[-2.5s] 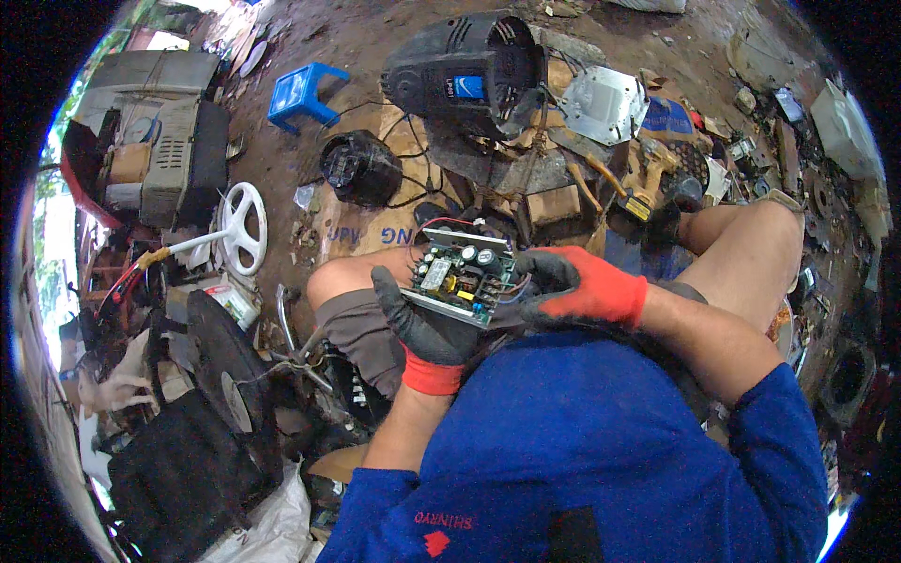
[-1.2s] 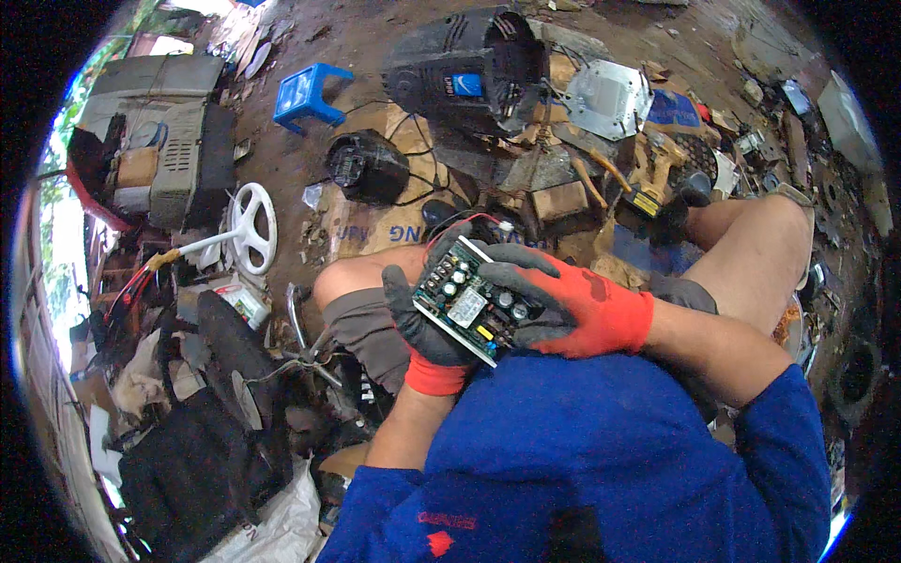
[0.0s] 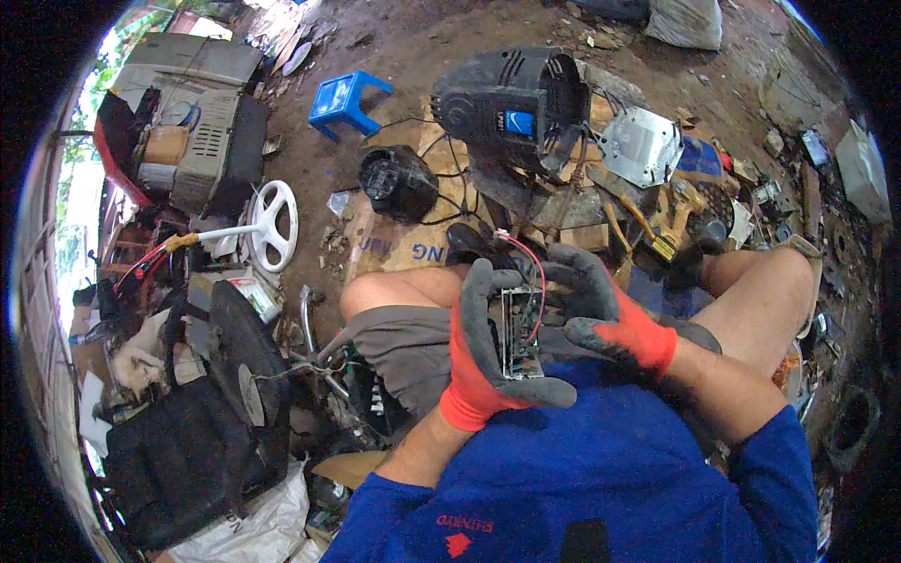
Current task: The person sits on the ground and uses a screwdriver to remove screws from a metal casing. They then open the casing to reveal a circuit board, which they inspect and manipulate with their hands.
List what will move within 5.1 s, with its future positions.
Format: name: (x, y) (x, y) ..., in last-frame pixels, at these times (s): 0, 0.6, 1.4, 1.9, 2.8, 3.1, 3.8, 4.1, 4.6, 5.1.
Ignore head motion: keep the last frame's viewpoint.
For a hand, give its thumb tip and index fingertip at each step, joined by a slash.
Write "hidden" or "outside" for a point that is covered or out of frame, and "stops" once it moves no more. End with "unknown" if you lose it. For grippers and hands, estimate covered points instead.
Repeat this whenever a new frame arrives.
green circuit board with metal heat sinks: (522, 332) (552, 335) (541, 349) (543, 354) (539, 339) (537, 340) (550, 308) (539, 318) (497, 309) (392, 308)
left hand: (572, 408)/(477, 266) (592, 404)/(532, 271) (532, 368)/(520, 304) (534, 367)/(525, 311) (530, 365)/(517, 303) (531, 362)/(526, 304) (554, 377)/(509, 283) (550, 366)/(509, 279) (474, 335)/(479, 281) (351, 304)/(386, 273)
right hand: (576, 334)/(553, 250) (563, 352)/(534, 274) (557, 369)/(535, 286) (559, 369)/(537, 287) (549, 383)/(524, 300) (549, 379)/(526, 299) (556, 317)/(526, 288) (554, 314)/(521, 282) (580, 273)/(554, 266) (597, 319)/(581, 292)

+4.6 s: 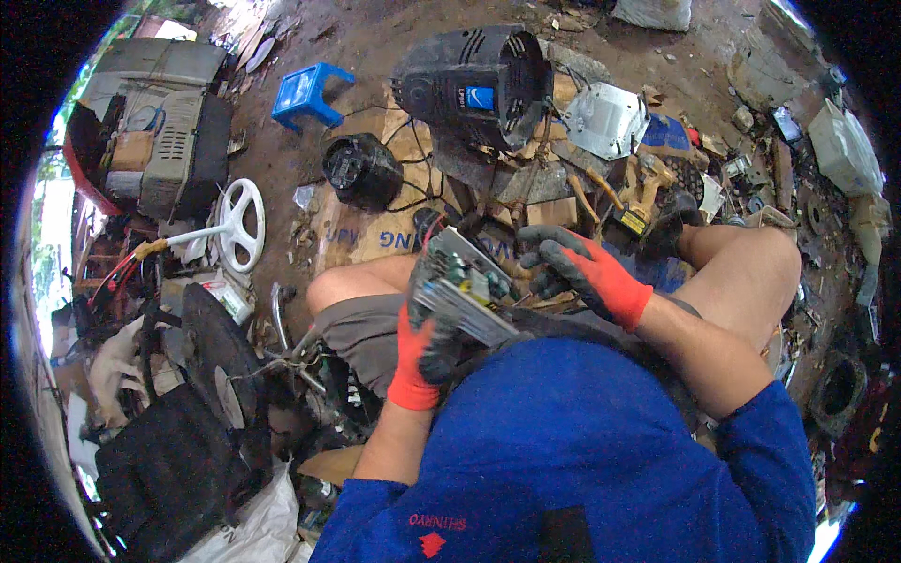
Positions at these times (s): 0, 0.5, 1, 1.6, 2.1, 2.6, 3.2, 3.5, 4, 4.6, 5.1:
green circuit board with metal heat sinks: (466, 286) (359, 293) (343, 273) (367, 258) (411, 247) (369, 261) (406, 242) (430, 246) (423, 254) (412, 256) (399, 263)
metal snips with yellow handles: (580, 175) (580, 175) (580, 175) (580, 175) (580, 175) (580, 175) (580, 175) (595, 183) (585, 206) (569, 238) (527, 282)
left hand: (443, 313)/(446, 260) (318, 292)/(352, 257) (295, 288)/(330, 237) (391, 274)/(357, 245) (440, 275)/(382, 230) (399, 278)/(343, 254) (438, 271)/(375, 224) (451, 284)/(399, 220) (451, 295)/(397, 225) (414, 284)/(402, 226) (356, 286)/(405, 228)
right hand: (548, 245)/(522, 240) (569, 290)/(551, 264) (567, 300)/(564, 273) (537, 309)/(536, 284) (515, 282)/(511, 260) (526, 299)/(527, 276) (552, 252)/(543, 207) (594, 221)/(604, 171) (623, 230)/(585, 211) (596, 271)/(553, 247) (556, 331)/(545, 267)

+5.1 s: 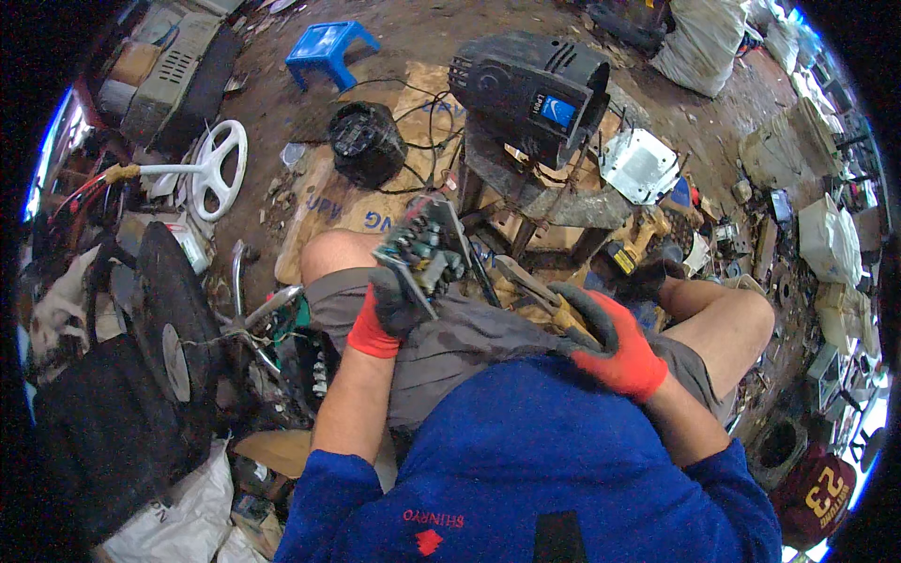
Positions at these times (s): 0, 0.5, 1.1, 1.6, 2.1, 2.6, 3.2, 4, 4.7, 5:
green circuit board with metal heat sinks: (425, 253) (460, 259) (459, 263) (458, 265) (458, 266) (427, 256) (487, 297) (509, 295) (491, 316) (492, 319)
metal snips with yellow handles: (550, 303) (533, 312) (546, 314) (528, 314) (544, 319) (580, 298) (535, 279) (570, 283) (558, 298) (564, 300)
left hand: (378, 269)/(432, 217) (461, 319)/(456, 214) (462, 327)/(459, 214) (449, 331)/(458, 216) (456, 332)/(455, 213) (350, 230)/(441, 200) (447, 254)/(501, 258) (484, 309)/(479, 269) (512, 358)/(474, 280) (515, 361)/(470, 277)
right hand: (570, 356)/(570, 292) (566, 364)/(561, 277) (574, 364)/(579, 288) (554, 366)/(554, 299) (568, 372)/(569, 289) (578, 350)/(577, 294) (541, 336)/(533, 265) (546, 322)/(538, 282) (536, 361)/(528, 292) (544, 367)/(530, 294)

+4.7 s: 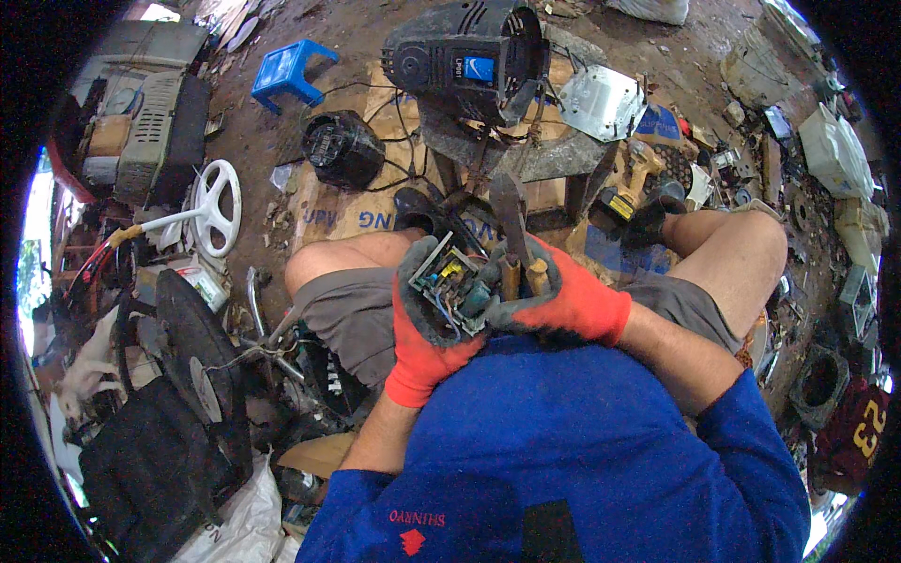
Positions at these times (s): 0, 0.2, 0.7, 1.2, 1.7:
green circuit board with metal heat sinks: (456, 286) (455, 289) (443, 300) (467, 290) (478, 298)
metal snips with yellow handles: (517, 253) (522, 254) (521, 283) (524, 249) (523, 253)
left hand: (494, 325)/(433, 254) (492, 328)/(425, 251) (475, 341)/(425, 270) (493, 330)/(440, 250) (494, 343)/(441, 258)
right hand: (507, 324)/(489, 254) (513, 328)/(492, 256) (521, 362)/(492, 267) (520, 312)/(494, 248) (511, 310)/(490, 255)

